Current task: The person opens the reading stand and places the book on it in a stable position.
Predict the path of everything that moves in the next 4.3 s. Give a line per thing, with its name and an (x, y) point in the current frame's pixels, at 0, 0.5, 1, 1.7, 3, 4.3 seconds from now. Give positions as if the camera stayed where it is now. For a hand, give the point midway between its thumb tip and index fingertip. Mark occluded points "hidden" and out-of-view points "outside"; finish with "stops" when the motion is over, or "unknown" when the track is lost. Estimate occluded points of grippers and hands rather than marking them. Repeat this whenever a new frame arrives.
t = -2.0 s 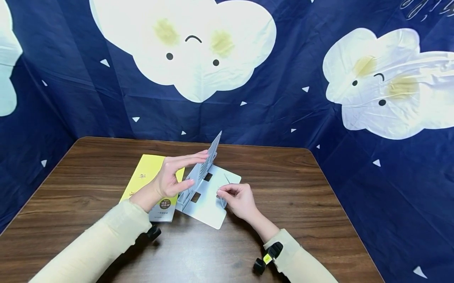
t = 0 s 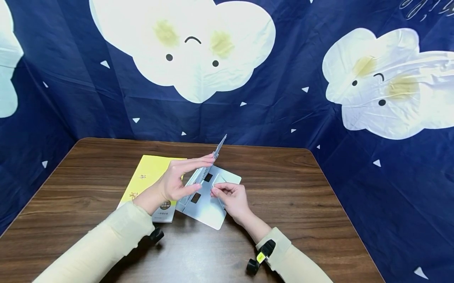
left hand: (201, 174) (207, 179) (213, 187) (217, 193) (220, 196) (218, 163)
right hand: (206, 190) (205, 190) (205, 190) (207, 192) (209, 191) (218, 196)

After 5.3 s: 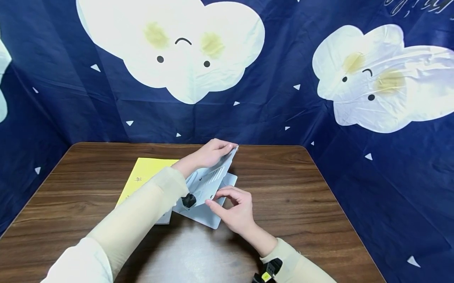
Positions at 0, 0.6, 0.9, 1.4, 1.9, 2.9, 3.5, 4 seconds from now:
light blue reading stand: (209, 186) (211, 185) (212, 185) (214, 185) (215, 186) stops
left hand: (229, 146) (226, 146) (223, 146) (219, 145) (216, 145) (213, 146) (208, 147) (204, 148)
right hand: (203, 201) (215, 202) (221, 201) (227, 200) (232, 200) (240, 198) (244, 194) (249, 188)

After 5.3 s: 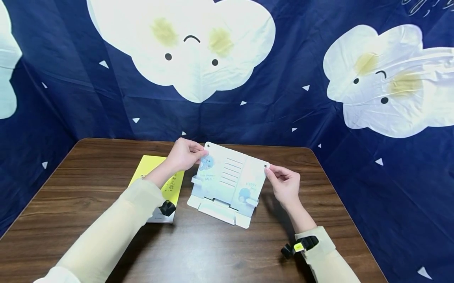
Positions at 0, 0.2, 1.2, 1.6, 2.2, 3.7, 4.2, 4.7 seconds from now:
left hand: (200, 153) (200, 155) (196, 158) (196, 160) (195, 161) (172, 164) (133, 171) (120, 177)
right hand: (261, 170) (261, 167) (258, 160) (257, 159) (256, 157) (255, 161) (206, 191) (173, 213)

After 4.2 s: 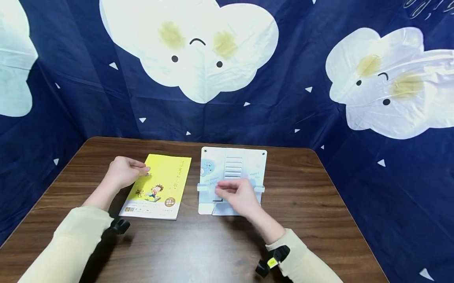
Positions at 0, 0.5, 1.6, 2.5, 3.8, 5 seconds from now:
yellow children's book: (158, 186) (158, 185) (153, 193) (146, 197) (149, 178) (181, 147)
left hand: (139, 169) (127, 175) (124, 182) (121, 186) (118, 167) (143, 142)
right hand: (209, 189) (177, 209) (166, 203) (161, 204) (164, 186) (203, 156)

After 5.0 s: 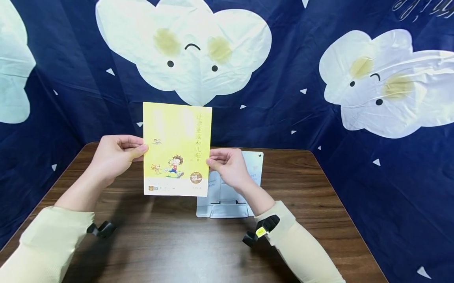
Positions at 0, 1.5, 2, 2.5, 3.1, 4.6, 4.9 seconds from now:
yellow children's book: (177, 150) (216, 144) (223, 146) (227, 149) (229, 152) (230, 164) (229, 166)
left hand: (139, 146) (182, 142) (190, 145) (194, 148) (197, 150) (198, 161) (198, 163)
right hand: (199, 158) (236, 150) (241, 152) (245, 154) (247, 159) (248, 169) (248, 171)

